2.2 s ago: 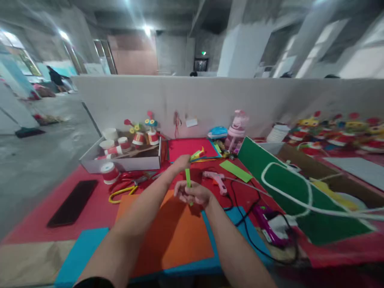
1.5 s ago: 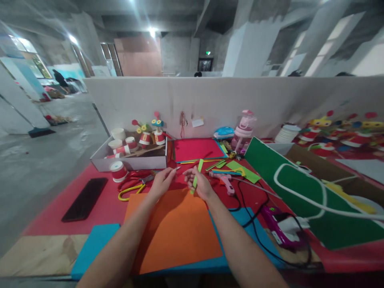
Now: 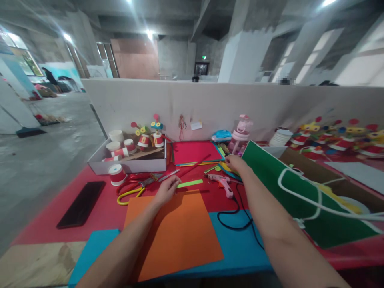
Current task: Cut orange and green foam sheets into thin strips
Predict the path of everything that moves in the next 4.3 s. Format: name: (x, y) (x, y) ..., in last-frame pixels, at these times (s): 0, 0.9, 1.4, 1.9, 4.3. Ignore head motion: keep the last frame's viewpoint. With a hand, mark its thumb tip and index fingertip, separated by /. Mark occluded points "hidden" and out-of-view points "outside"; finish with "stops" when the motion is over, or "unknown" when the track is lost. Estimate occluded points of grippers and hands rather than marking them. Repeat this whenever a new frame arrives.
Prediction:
light green foam strip: (190, 183) (189, 183) (178, 168) (184, 172) hidden
yellow and blue foam scraps: (227, 168) (249, 172) (245, 178) stops
left hand: (180, 181)/(180, 184) (180, 181)/(179, 184) (173, 175)/(172, 176) (179, 178)/(176, 182) (157, 171)/(161, 167)
right hand: (228, 165)/(225, 165) (229, 169)/(225, 168) (179, 169)/(178, 174) (179, 175)/(180, 177) unknown

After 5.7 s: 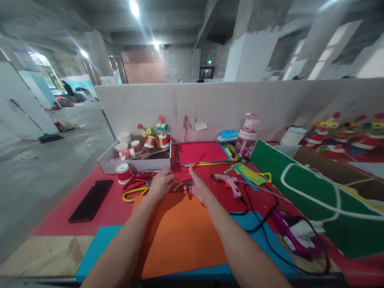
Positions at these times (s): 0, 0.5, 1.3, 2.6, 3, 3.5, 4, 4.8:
light green foam strip: (181, 184) (179, 185) (180, 183) (180, 181) (181, 179) (186, 182) (188, 187) (176, 171)
long red foam strip: (197, 162) (197, 162) (197, 162) (197, 162) (197, 162) (188, 171) (174, 148) (170, 168)
left hand: (174, 178)/(177, 179) (179, 175)/(174, 176) (153, 170)/(153, 172) (171, 183)/(170, 187) (161, 182)/(160, 187) (176, 183)/(178, 184) (164, 173)/(165, 172) (171, 175)/(166, 176)
right hand: (183, 172)/(184, 178) (178, 178)/(181, 178) (185, 173)/(186, 176) (179, 177)/(177, 179) (195, 165)/(196, 175) (189, 169)/(192, 178) (186, 175)/(191, 180) (185, 172)/(187, 173)

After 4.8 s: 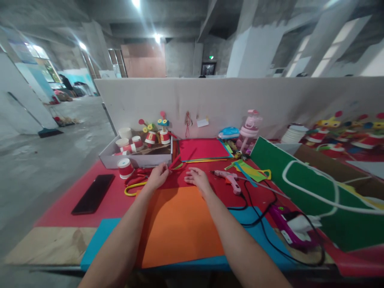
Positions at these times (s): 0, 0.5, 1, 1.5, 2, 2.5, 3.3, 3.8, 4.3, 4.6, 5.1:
long red foam strip: (174, 162) (194, 162) (182, 183) (179, 184) (182, 188) (180, 189) (177, 185) (173, 180) (175, 165) (176, 163) (180, 192)
left hand: (173, 171)/(168, 172) (173, 171)/(168, 173) (177, 171)/(177, 181) (185, 180)/(184, 186) (185, 183)/(185, 188) (184, 184)/(182, 187) (179, 173)/(176, 177) (176, 170)/(171, 173) unknown
right hand: (187, 168)/(188, 169) (196, 160)/(197, 162) (188, 169)/(186, 167) (183, 176)/(180, 172) (183, 177)/(181, 176) (180, 176)/(179, 177) (173, 180)/(175, 187) (179, 181)/(175, 175) (176, 178)/(176, 180) (177, 175)/(177, 177) (182, 169)/(183, 170)

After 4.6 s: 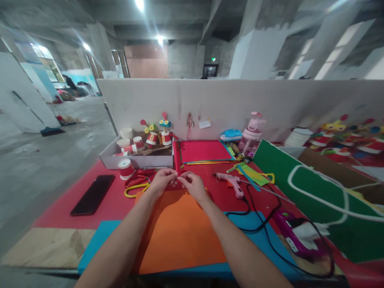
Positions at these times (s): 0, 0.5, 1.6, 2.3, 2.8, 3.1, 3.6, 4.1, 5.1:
long red foam strip: (178, 165) (181, 194) (187, 193) (191, 168) (192, 171) (190, 172) stops
left hand: (180, 174)/(177, 177) (185, 180)/(182, 182) (188, 184)/(187, 180) (186, 178)/(182, 182) (183, 184)/(182, 184) (182, 184)/(181, 184) (185, 180)/(181, 185) (186, 181)/(181, 185) (188, 181)/(185, 186)
right hand: (178, 177)/(179, 179) (184, 171)/(184, 172) (187, 170)/(189, 175) (190, 166)/(187, 169) (194, 166)/(191, 168) (199, 162)/(190, 168) (190, 166)/(186, 172) stops

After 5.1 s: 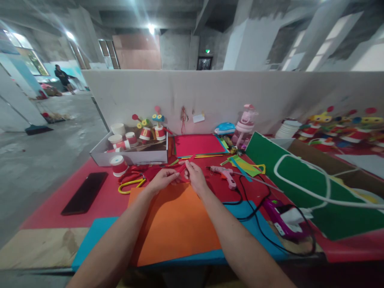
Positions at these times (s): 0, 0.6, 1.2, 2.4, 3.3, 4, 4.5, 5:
long red foam strip: (182, 168) (179, 169) (169, 168) (173, 166) (180, 162) stops
yellow and red scissors: (134, 180) (134, 180) (134, 180) (137, 177) (129, 171) (164, 189) (164, 188) (147, 180)
left hand: (182, 175)/(179, 180) (176, 169)/(173, 175) (169, 164)/(165, 165) (130, 181)/(134, 176) (135, 180)/(132, 167) (170, 196)/(180, 184) (172, 192)/(180, 181) (160, 182)/(162, 174)
right hand: (186, 159)/(180, 165) (186, 160)/(185, 163) (174, 172)/(174, 173) (182, 166)/(178, 170) (186, 159)/(182, 164) stops

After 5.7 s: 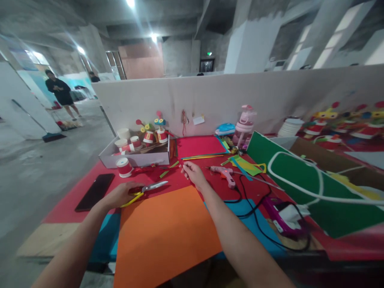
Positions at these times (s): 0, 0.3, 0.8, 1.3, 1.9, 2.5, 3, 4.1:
yellow and red scissors: (142, 191) (145, 179) stops
orange foam sheet: (166, 231) (166, 231) (166, 231) (166, 231) (168, 231) (163, 200) (182, 197) (176, 186)
left hand: (142, 193)/(146, 187) (144, 180)/(148, 176) (179, 178)/(176, 176) (146, 170)/(148, 172) (170, 227)/(168, 201) (168, 221)/(179, 210) (163, 223)/(176, 215) (147, 201)/(152, 200)
right hand: (182, 165)/(181, 168) (181, 165)/(181, 168) (179, 166)/(180, 165) (177, 166)/(180, 167) (174, 179)/(174, 181) (177, 222)/(171, 193) (207, 215)/(194, 203) (218, 206)/(216, 204)

